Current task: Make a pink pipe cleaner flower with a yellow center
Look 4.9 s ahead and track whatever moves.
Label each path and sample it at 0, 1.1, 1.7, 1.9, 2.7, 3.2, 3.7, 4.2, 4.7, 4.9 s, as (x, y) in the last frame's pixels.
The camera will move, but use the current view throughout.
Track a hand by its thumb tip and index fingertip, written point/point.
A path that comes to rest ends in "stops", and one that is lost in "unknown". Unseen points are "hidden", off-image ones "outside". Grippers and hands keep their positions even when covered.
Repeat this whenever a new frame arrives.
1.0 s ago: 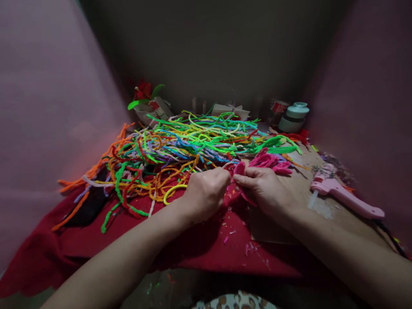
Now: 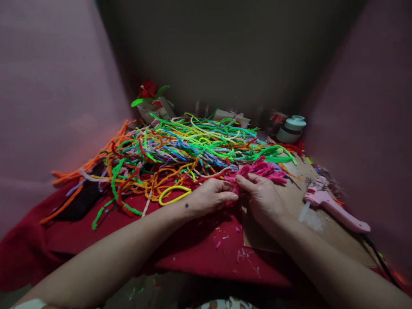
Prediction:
pink pipe cleaner petal: (237, 180) (232, 192) (231, 193) (231, 194) (233, 198) (236, 185) (236, 180) (233, 180) stops
left hand: (241, 197)/(235, 203) (230, 189)/(226, 189) (232, 187)/(229, 190) (231, 186)/(230, 190) (231, 186)/(229, 191) (229, 190)/(226, 195) (236, 185)/(232, 188) (234, 184)/(230, 189) stops
right hand: (235, 175)/(239, 182) (226, 194)/(231, 203) (225, 195)/(232, 207) (225, 196)/(230, 206) (225, 196)/(233, 207) (231, 183)/(241, 194) (234, 183)/(238, 183) (237, 175)/(235, 193) (241, 171)/(235, 189) (236, 178)/(236, 187)

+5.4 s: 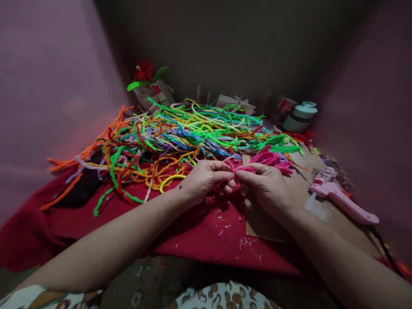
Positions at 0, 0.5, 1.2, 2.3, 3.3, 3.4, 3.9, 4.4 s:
pink pipe cleaner petal: (238, 170) (242, 172) (243, 173) (237, 177) (234, 156) (238, 153) (256, 154) (260, 152)
left hand: (237, 176)/(235, 180) (234, 181)/(236, 183) (234, 180)/(234, 185) (236, 179)/(229, 194) (232, 165)/(226, 172) (239, 162)/(233, 167) (261, 153)/(254, 161) (264, 159)/(254, 160)
right hand: (238, 171)/(236, 177) (236, 174)/(244, 184) (240, 176)/(238, 180) (237, 179)/(233, 185) (246, 184)/(234, 174) (228, 219)/(221, 216) (209, 240)/(209, 239) (213, 238)/(207, 235)

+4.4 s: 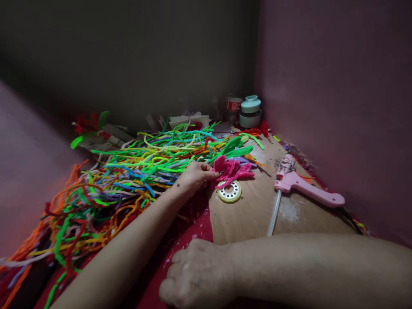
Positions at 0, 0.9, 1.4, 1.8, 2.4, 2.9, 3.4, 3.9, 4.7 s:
left hand: (222, 173)/(214, 178) (226, 177)/(217, 181) (223, 174)/(215, 180) (223, 175)/(214, 181) (221, 182)/(216, 179) (150, 179)/(149, 161) (153, 202)/(156, 186) (153, 203)/(158, 186) (153, 201)/(152, 179)
right hand: (180, 300)/(175, 296) (179, 300)/(173, 295) (180, 299)/(174, 295) (180, 300)/(175, 297) (176, 299)/(180, 289) (175, 290)/(182, 287) (164, 289)/(177, 287) (159, 245)/(168, 250) (169, 183)/(155, 185)

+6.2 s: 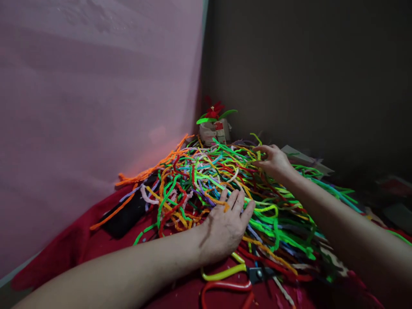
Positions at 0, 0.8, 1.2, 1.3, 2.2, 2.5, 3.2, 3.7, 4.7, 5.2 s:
long pink pipe cleaner: hidden (261, 157) (265, 181) (271, 180) outside outside outside outside outside outside
left hand: (243, 221)/(252, 203) (241, 217)/(254, 199) (248, 178)/(246, 174) (245, 176)/(241, 174) (376, 270)/(396, 299) (369, 263)/(391, 281) (377, 214)/(399, 229) (326, 205)/(355, 214) (300, 201)/(329, 221) outside
right hand: (255, 162)/(252, 152) (266, 153)/(267, 159) (275, 179)/(279, 188) (294, 181)/(297, 188) outside outside unknown

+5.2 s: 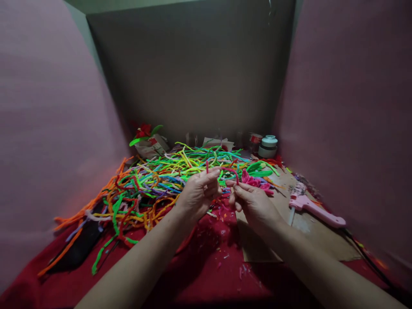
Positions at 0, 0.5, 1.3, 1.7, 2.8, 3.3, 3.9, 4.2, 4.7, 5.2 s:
long pink pipe cleaner: (227, 171) (217, 181) (211, 197) (209, 199) (215, 183) (216, 184) (217, 186) (217, 188) (221, 192) (224, 190)
left hand: (220, 172)/(223, 171) (204, 163)/(209, 172) (196, 162)/(201, 173) (191, 159)/(200, 171) (226, 188)/(227, 191) (223, 186)/(223, 191) (227, 189)/(224, 196) (220, 183)/(216, 190) (228, 189)/(224, 195) (227, 189)/(221, 200)
right hand: (232, 185)/(227, 187) (225, 192)/(225, 196) (218, 206)/(223, 206) (216, 212)/(220, 212) (225, 197)/(224, 199) (224, 200)/(223, 204) (222, 198)/(226, 207) (221, 200)/(226, 209) (225, 200)/(225, 203) (227, 197)/(228, 202)

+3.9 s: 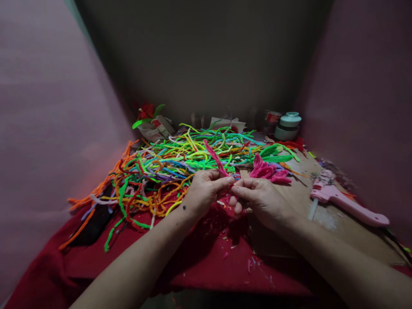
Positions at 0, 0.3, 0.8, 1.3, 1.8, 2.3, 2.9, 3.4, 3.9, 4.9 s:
long pink pipe cleaner: (224, 173) (225, 175) (229, 180) (233, 178) (232, 179) (226, 182) (228, 187) (237, 173) (233, 171) (235, 187)
left hand: (237, 177)/(232, 185) (229, 170)/(223, 178) (238, 177)/(233, 184) (236, 177)/(229, 189) (232, 188)/(232, 188) (231, 198)/(226, 205) (236, 189)/(237, 187) (236, 182)/(229, 191) (231, 182)/(228, 188) (236, 186)/(234, 193)
right hand: (231, 187)/(234, 197) (229, 189)/(235, 199) (233, 189)/(233, 192) (236, 185)/(237, 191) (236, 190)/(241, 196) (235, 199)/(233, 205) (238, 188)/(242, 195) (238, 190)/(237, 197) (238, 191)/(241, 200) (235, 192)/(243, 199)

